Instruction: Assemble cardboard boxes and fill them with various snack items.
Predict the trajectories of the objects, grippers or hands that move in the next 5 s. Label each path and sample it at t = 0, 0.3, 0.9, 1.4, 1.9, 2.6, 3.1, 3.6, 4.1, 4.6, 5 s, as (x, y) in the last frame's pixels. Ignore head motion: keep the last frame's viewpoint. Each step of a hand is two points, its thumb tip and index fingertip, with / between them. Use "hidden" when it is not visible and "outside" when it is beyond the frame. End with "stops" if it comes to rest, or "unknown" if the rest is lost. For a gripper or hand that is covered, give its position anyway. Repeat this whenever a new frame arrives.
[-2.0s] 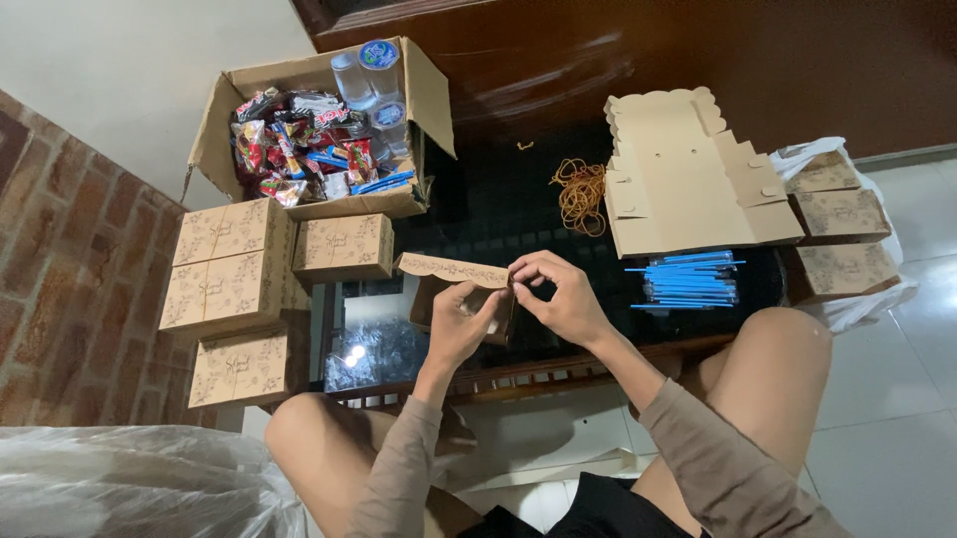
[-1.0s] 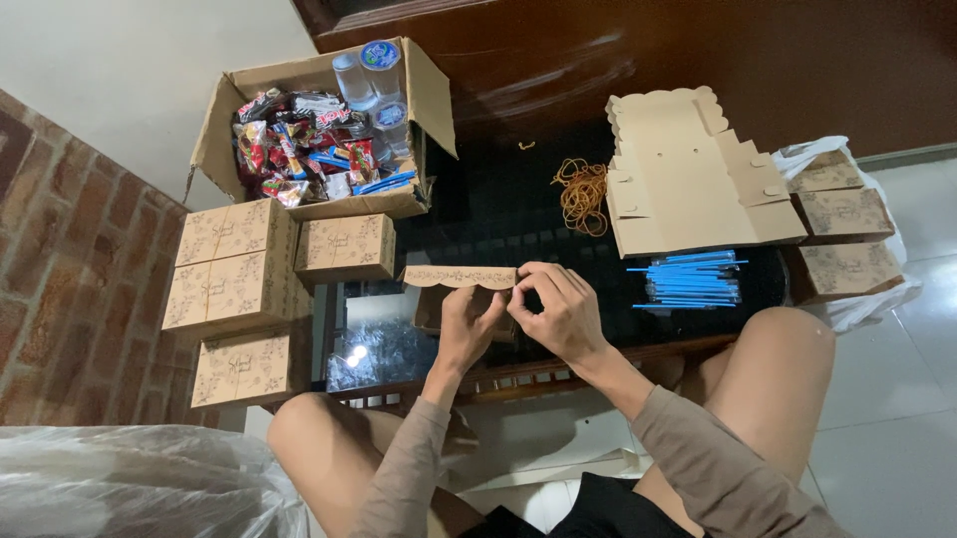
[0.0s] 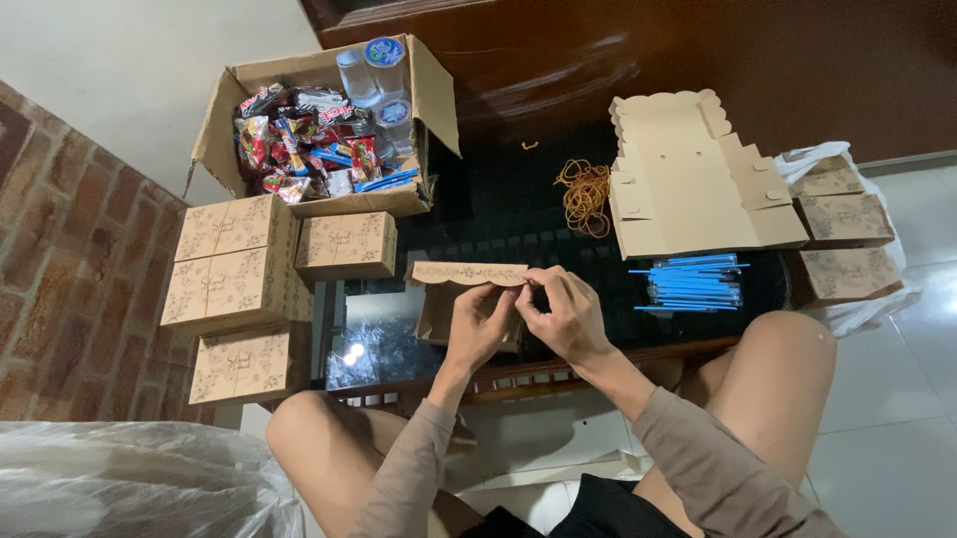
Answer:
kraft snack box with scalloped lid: (468, 299) (471, 301) (493, 292) (487, 296) (533, 274) (540, 274) (561, 263) stops
left hand: (517, 290)/(528, 286) (521, 286)/(536, 278) (504, 285)/(491, 309) (478, 275)/(493, 266) (458, 272)/(462, 254) (471, 273)/(479, 270) (497, 288)/(504, 265) (508, 285)/(511, 274) (510, 285)/(505, 273) (494, 280)/(500, 280) (496, 279)/(498, 280)
right hand: (531, 283)/(526, 278) (537, 279)/(532, 273) (557, 264)/(539, 265) (541, 272)/(531, 282) (590, 231)/(578, 229) (573, 234)/(571, 247) (500, 281)/(505, 282) (517, 277)/(515, 282) stops

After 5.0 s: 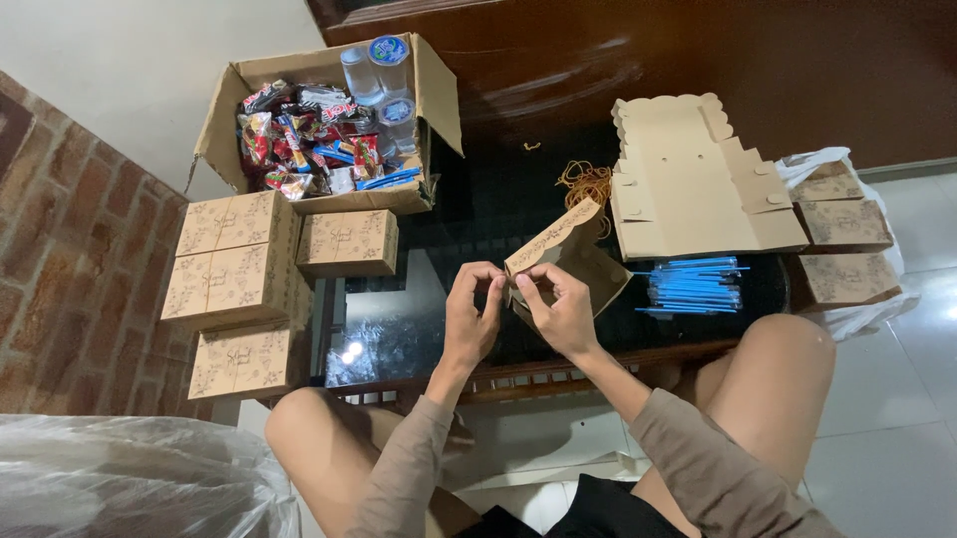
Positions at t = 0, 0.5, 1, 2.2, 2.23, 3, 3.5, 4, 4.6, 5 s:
kraft snack box with scalloped lid: (568, 262) (568, 261) (568, 261) (570, 264) (570, 264) (569, 264) (558, 265) (536, 267) (525, 302) (519, 306)
left hand: (500, 277)/(502, 278) (498, 275)/(499, 276) (503, 278)/(504, 277) (508, 282)/(507, 279) (508, 282)/(507, 278) (517, 287)/(506, 269) (537, 303)/(516, 268) (518, 286)/(504, 273) (517, 294)/(509, 285) (496, 304)/(504, 296)
right hand: (517, 275)/(515, 283) (518, 272)/(515, 284) (516, 275)/(515, 279) (514, 279)/(512, 282) (514, 279)/(511, 283) (508, 278)/(515, 284) (585, 288)/(584, 233) (574, 257)/(588, 221) (550, 281)/(545, 256) (528, 291)/(522, 290)

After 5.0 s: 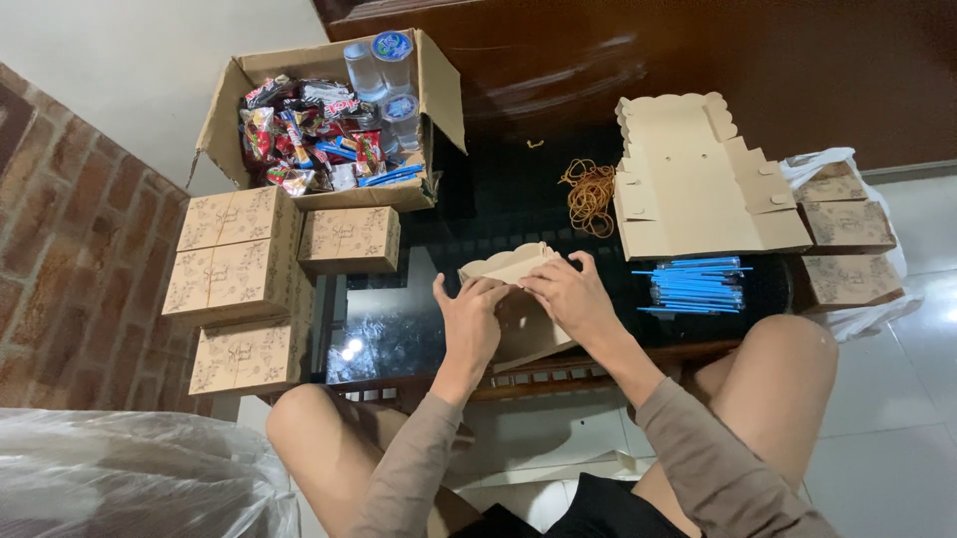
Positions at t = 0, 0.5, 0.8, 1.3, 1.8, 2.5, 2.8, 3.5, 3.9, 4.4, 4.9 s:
kraft snack box with scalloped lid: (520, 305) (526, 293) (524, 291) (519, 290) (511, 281) stops
sealed clear water cup: (401, 120) (401, 120) (401, 120) (401, 120) (401, 120) (381, 99) (377, 118) (526, 285) (540, 299) stops
left hand: (498, 303)/(506, 295) (485, 290)/(486, 275) (483, 283)/(483, 267) (435, 253)/(440, 244) (349, 111)/(357, 100) (357, 76)/(365, 87) (373, 114)/(359, 90) (510, 233)/(535, 237) (545, 266)/(525, 279) (550, 250)/(537, 273) (544, 254)/(532, 276)
right hand: (530, 290)/(524, 289) (562, 272)/(562, 270) (558, 272)/(555, 267) (545, 257)/(525, 228) (382, 109)/(397, 92) (362, 68)/(388, 96) (381, 114)/(362, 117) (512, 259)/(507, 250) (542, 265)/(525, 266) (545, 289)/(550, 277) (537, 293)/(544, 276)

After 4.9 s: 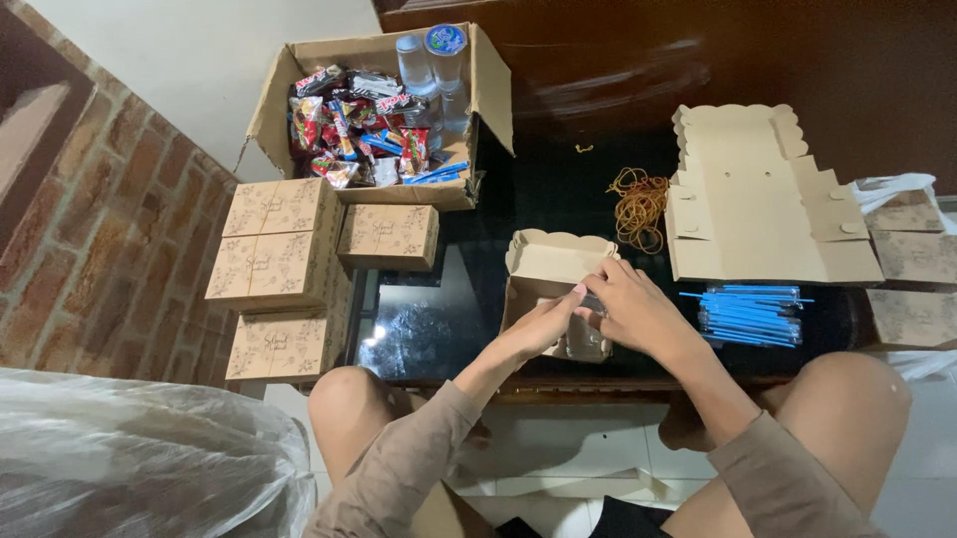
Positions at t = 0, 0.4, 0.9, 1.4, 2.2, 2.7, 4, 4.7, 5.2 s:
red snack packet: (414, 151) (414, 151) (414, 151) (414, 154) (514, 253) (552, 309) (541, 312) (538, 318) (532, 317)
left hand: (598, 282)/(578, 299) (580, 287)/(563, 316) (429, 156)/(447, 178) (401, 125)/(399, 144) (516, 252)/(490, 228) (553, 317)/(542, 306) (517, 324)/(530, 302) (518, 319)/(520, 314) (511, 321)/(520, 300)
right hand: (581, 316)/(590, 298) (595, 304)/(586, 296) (494, 226)/(479, 201) (413, 147)/(415, 150) (525, 246)/(518, 231) (563, 301)/(568, 288) (553, 325)/(545, 314) (554, 340)/(546, 326) (539, 316)/(538, 320)

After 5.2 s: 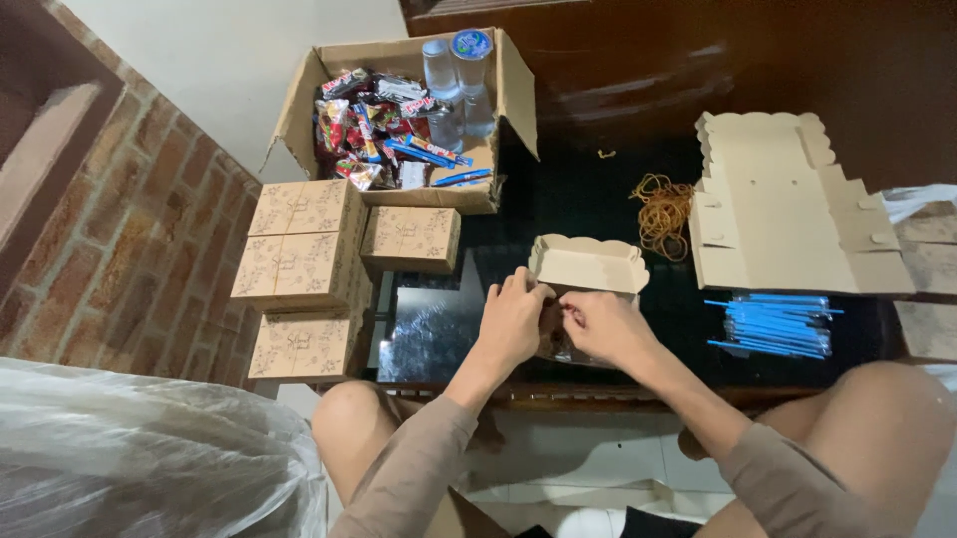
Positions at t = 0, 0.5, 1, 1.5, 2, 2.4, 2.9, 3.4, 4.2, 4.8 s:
dark biscuit packet with yellow cracker picture: (360, 173) (360, 173) (383, 162) (415, 139) (563, 291) (566, 305) (557, 322) (547, 323) (554, 326) (552, 335)
left hand: (539, 321)/(548, 301) (407, 177)/(393, 162) (374, 155)/(362, 164) (409, 150)/(412, 168) (543, 293)/(530, 270) (540, 315)/(542, 291) (529, 349)/(532, 341) (518, 345)/(527, 327) (522, 328)/(527, 310) (422, 166)/(415, 159)
right hand: (567, 317)/(566, 321) (441, 160)/(429, 150) (391, 169)/(389, 164) (425, 137)/(440, 120) (578, 307)/(577, 270) (585, 317)/(593, 286) (569, 312)/(563, 298) (557, 334)/(553, 316) (574, 308)/(554, 293) (470, 185)/(460, 161)

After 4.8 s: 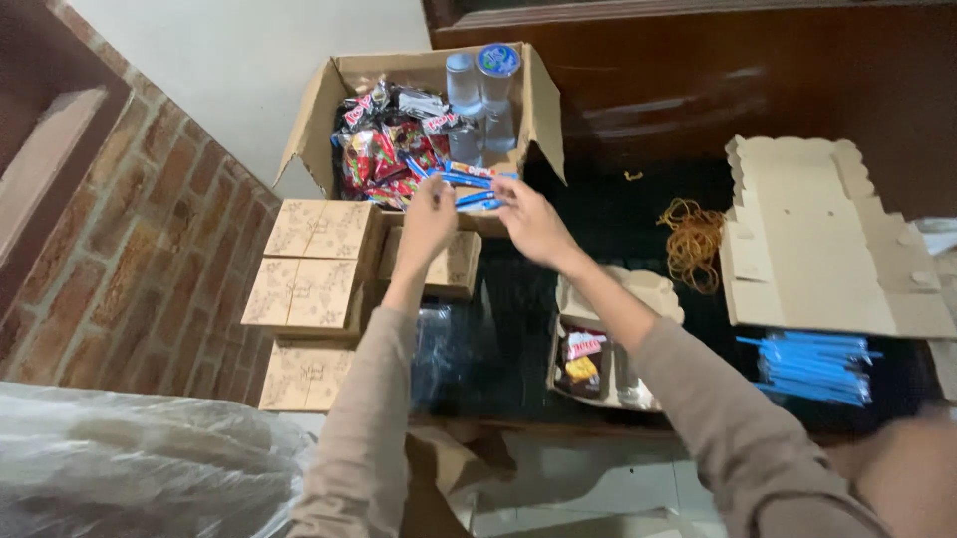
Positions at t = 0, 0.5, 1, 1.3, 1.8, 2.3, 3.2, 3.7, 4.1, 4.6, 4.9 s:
black Top chocolate bar: (441, 123) (446, 120) (446, 141) (538, 252) (616, 347) (599, 357) (595, 358) (594, 358) (598, 364) (575, 380) (575, 380)
left hand: (451, 186)/(441, 176) (427, 118)/(417, 120) (431, 145)/(424, 136) (528, 259)/(513, 237) (590, 356)/(598, 338) (589, 388)/(580, 378) (578, 380)/(566, 353) (581, 375)/(566, 354) (585, 380)/(569, 367) (424, 183)/(428, 185) (416, 149)/(412, 169)
right hand: (500, 208)/(490, 181) (456, 129)/(477, 111) (479, 150)/(473, 141) (565, 259)/(576, 239) (639, 358)/(642, 322) (611, 356)/(601, 334) (603, 362)/(602, 339) (603, 362)/(598, 341) (605, 360)/(599, 347) (475, 190)/(459, 189) (433, 178)/(426, 180)

